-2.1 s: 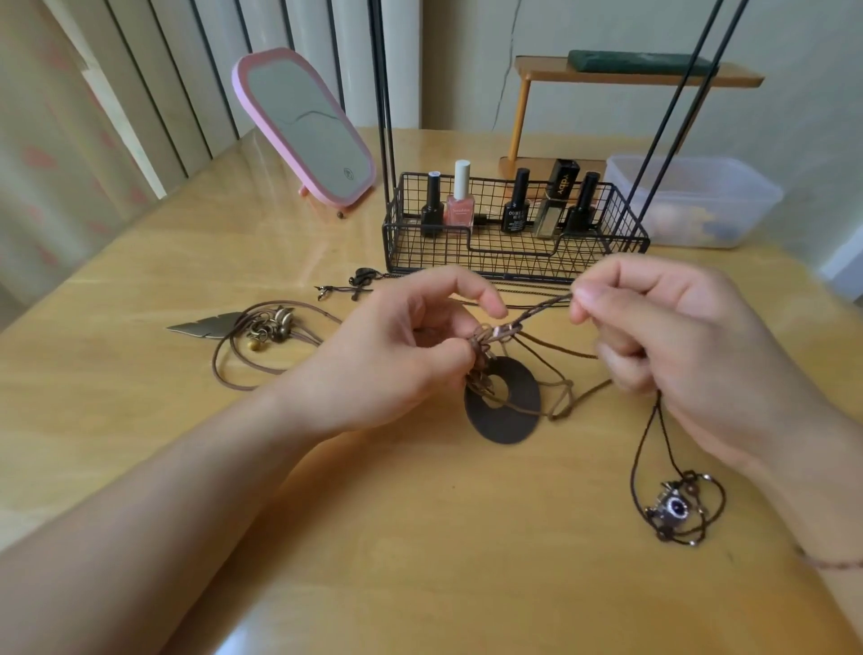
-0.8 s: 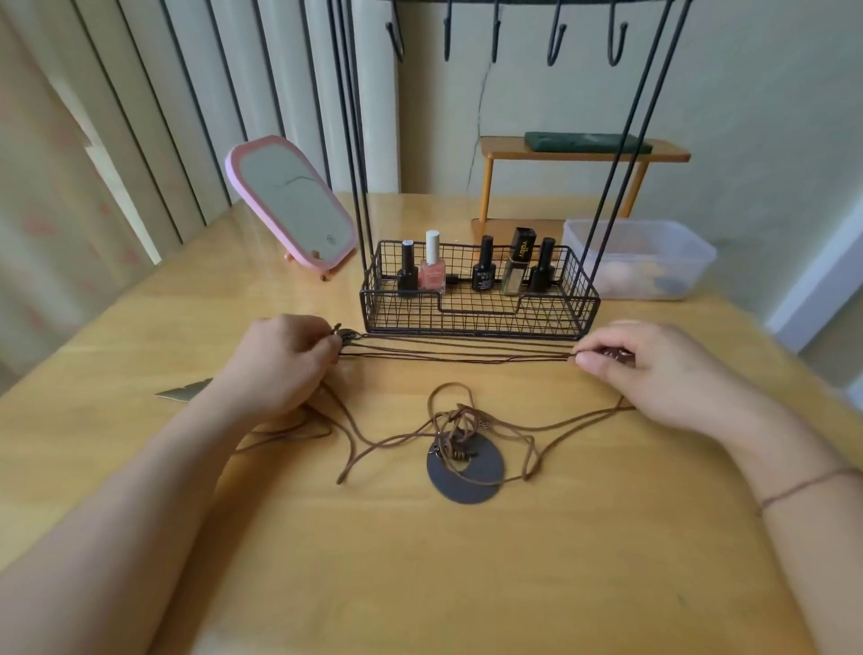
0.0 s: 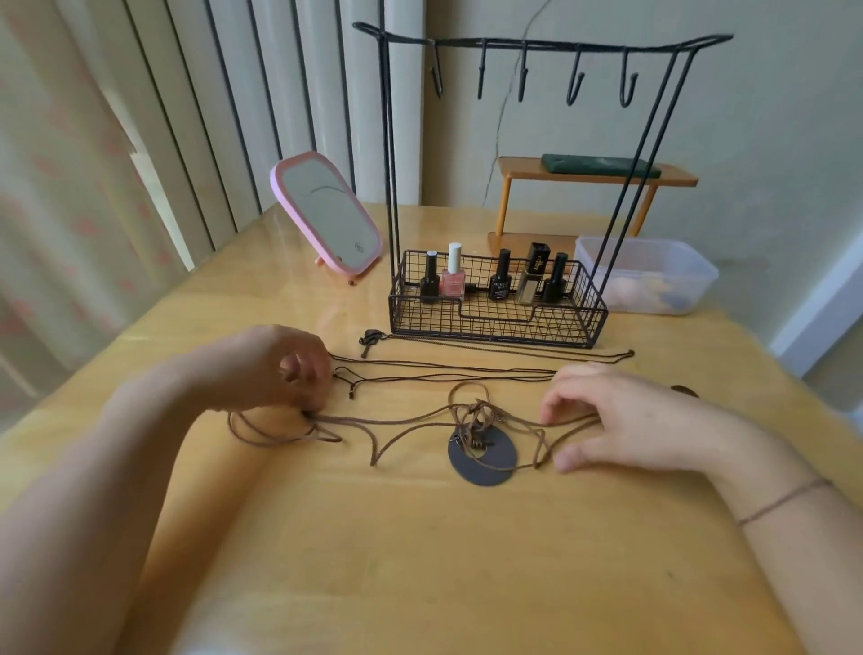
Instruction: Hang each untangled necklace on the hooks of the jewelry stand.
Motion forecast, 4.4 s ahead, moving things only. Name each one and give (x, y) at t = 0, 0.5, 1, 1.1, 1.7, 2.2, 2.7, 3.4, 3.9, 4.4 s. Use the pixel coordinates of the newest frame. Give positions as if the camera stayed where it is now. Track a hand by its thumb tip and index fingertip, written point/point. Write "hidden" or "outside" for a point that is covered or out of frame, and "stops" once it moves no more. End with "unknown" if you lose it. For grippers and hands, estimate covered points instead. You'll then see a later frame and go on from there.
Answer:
brown cord necklace with large dark ring pendant: (483, 451) (484, 476) (493, 493) (491, 492) (492, 477) (493, 447) (489, 409) (614, 327) (736, 316) (518, 432)
brown cord necklace with metal leaf pendant and beads: (270, 424) (167, 470) (131, 460) (131, 460) (141, 459) stops
left hand: (316, 401)/(329, 386) (195, 436)/(206, 449) (483, 503)/(478, 469) (486, 491)/(487, 464) (464, 429)/(461, 430) (476, 391)/(472, 389) (457, 381)/(460, 362) (464, 409)/(471, 389) (483, 438)/(482, 432) (477, 432)/(482, 413)
right hand: (547, 471)/(536, 428) (681, 473)/(681, 478) (644, 430)/(657, 446) (613, 420)/(603, 428) (558, 504)/(566, 501) (556, 392)/(546, 407) (507, 395)/(503, 379) (645, 296)/(614, 300) (747, 262)/(712, 283) (526, 417)/(533, 430)

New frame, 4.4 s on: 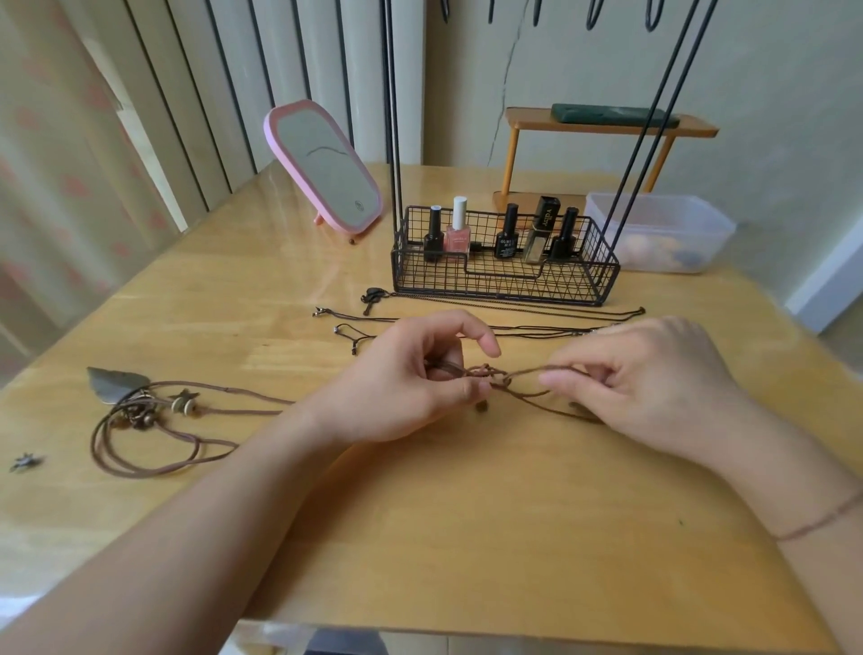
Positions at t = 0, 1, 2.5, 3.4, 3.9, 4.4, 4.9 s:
brown cord necklace with large dark ring pendant: (529, 384) (599, 413) (589, 438) (572, 431) stops
brown cord necklace with metal leaf pendant and beads: (135, 409) (143, 407) (172, 404) stops
left hand: (486, 385)/(491, 365) (482, 328)/(493, 335) (539, 342)/(530, 361) (499, 325)/(496, 324) (524, 342)/(528, 353) (514, 380)/(520, 372) (532, 365)/(531, 365)
right hand: (538, 366)/(544, 382) (651, 282)/(646, 319) (599, 294)/(559, 289) (551, 350)/(546, 379) (538, 347)/(529, 332) (546, 351)/(535, 350) (546, 358)/(542, 359)

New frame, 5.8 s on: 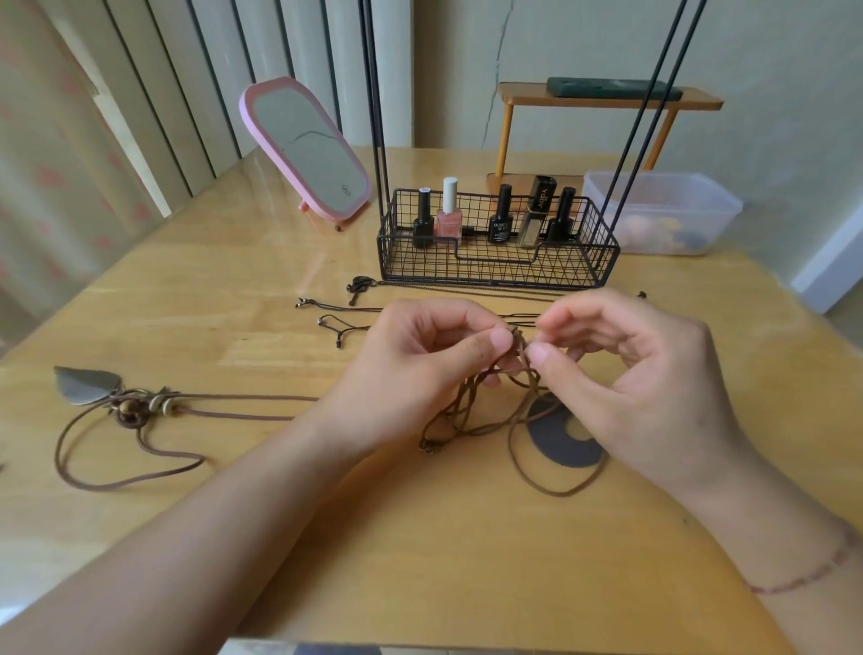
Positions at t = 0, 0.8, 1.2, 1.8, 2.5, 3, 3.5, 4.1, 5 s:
brown cord necklace with large dark ring pendant: (566, 429) (566, 430) (569, 428) (569, 428) (679, 384) (785, 373) hidden hidden hidden
left hand: (502, 338)/(515, 353) (514, 346)/(515, 328) (494, 344)/(512, 326) (507, 357)/(504, 370) (381, 252)/(395, 264) (335, 237)/(348, 242) unknown
right hand: (536, 344)/(536, 328) (526, 349)/(508, 335) (538, 341)/(526, 322) (555, 319)/(558, 316) (727, 268)/(707, 323) (742, 318)/(703, 282) unknown

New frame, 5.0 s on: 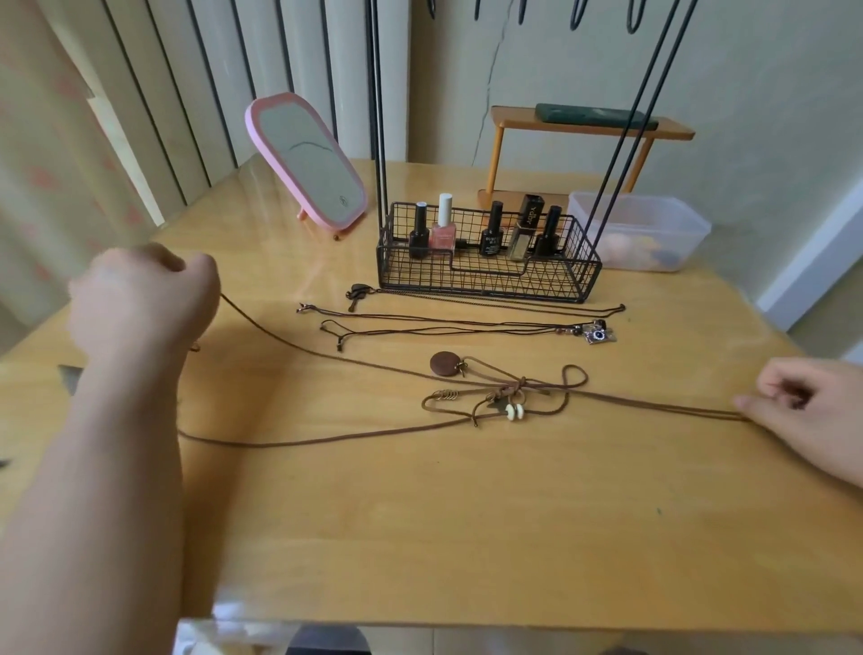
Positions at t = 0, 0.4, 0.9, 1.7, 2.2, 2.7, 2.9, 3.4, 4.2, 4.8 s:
brown cord necklace with large dark ring pendant: hidden (553, 387) (766, 420) (779, 419) (772, 418) (766, 418) (767, 418) (773, 417) (769, 419) (766, 419)
brown cord necklace with metal leaf pendant and beads: hidden (147, 404) (150, 403) (161, 400) (165, 395) stops

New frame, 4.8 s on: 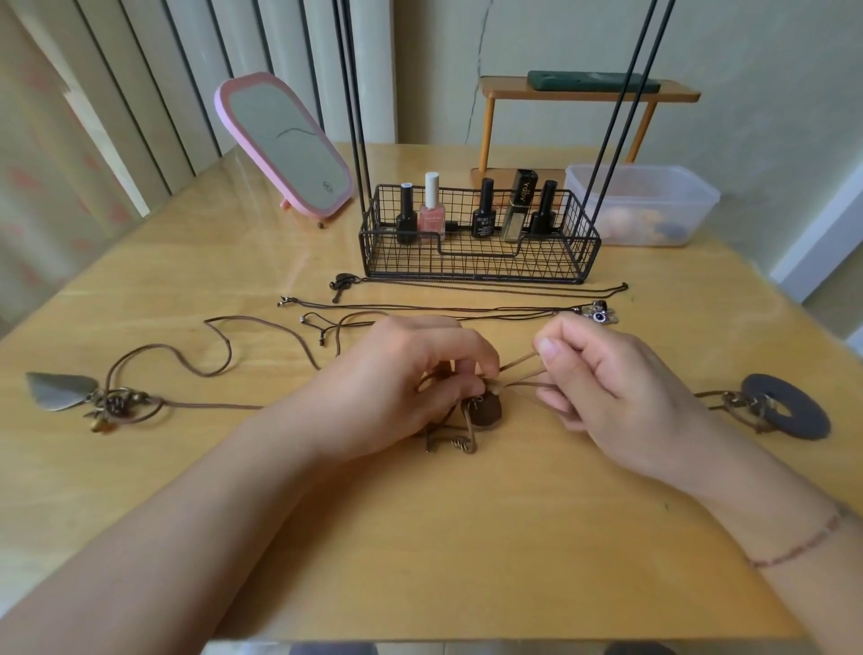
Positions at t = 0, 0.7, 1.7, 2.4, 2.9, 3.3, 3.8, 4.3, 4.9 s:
brown cord necklace with large dark ring pendant: (785, 405) (781, 404) (552, 396) (522, 400) (496, 388) (510, 365) (730, 336) (688, 346) (689, 343)
brown cord necklace with metal leaf pendant and beads: (116, 404) (115, 402) (91, 401) (91, 406) (83, 406) (87, 406) (113, 402) (116, 401) (120, 399)
left hand: (480, 376)/(496, 372) (480, 365)/(488, 369) (468, 318)/(472, 330) (487, 387)/(485, 381) (508, 418)/(514, 354) (489, 427)/(507, 352) (470, 353)/(478, 368) (448, 328)/(453, 331) (494, 361)/(474, 352)
right hand: (541, 343)/(551, 377) (539, 340)/(551, 378) (671, 195)/(692, 246) (642, 99)/(575, 33) (481, 163)/outside unknown

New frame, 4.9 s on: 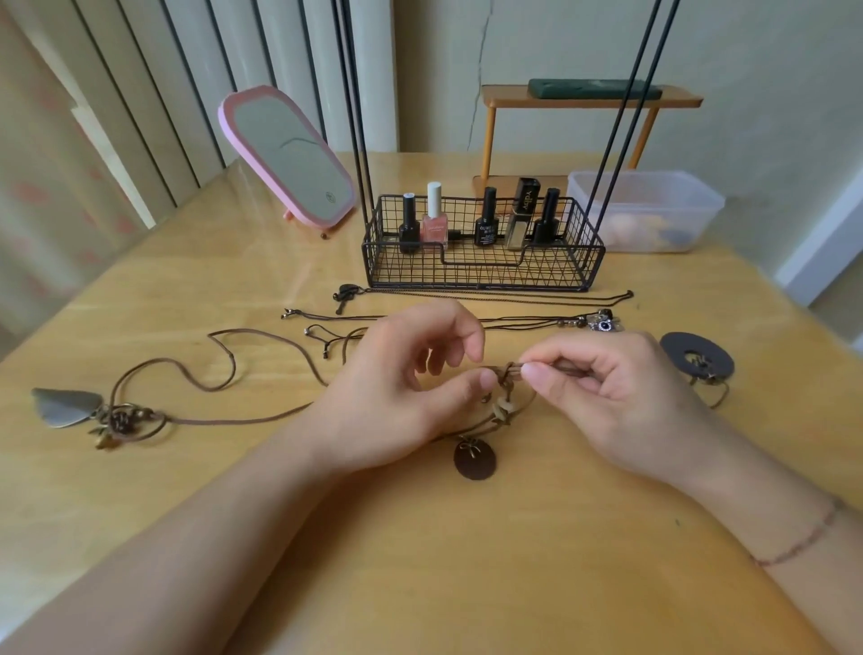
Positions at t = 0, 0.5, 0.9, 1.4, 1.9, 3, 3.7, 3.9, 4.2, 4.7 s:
left hand: (499, 375)/(478, 366) (491, 393)/(481, 411) (484, 386)/(478, 400) (484, 383)/(494, 378) (483, 375)/(478, 385) (495, 384)/(497, 389) (487, 370)/(493, 374) (484, 363)/(482, 371) (486, 362)/(485, 365) (496, 370)/(496, 373)
right hand: (524, 370)/(510, 380) (515, 397)/(500, 403) (501, 394)/(496, 384) (511, 379)/(505, 375) (511, 368)/(509, 358) (518, 379)/(514, 382) (509, 371)/(501, 363) (506, 375)/(505, 379) (529, 375)/(524, 384) (502, 388)/(509, 385)

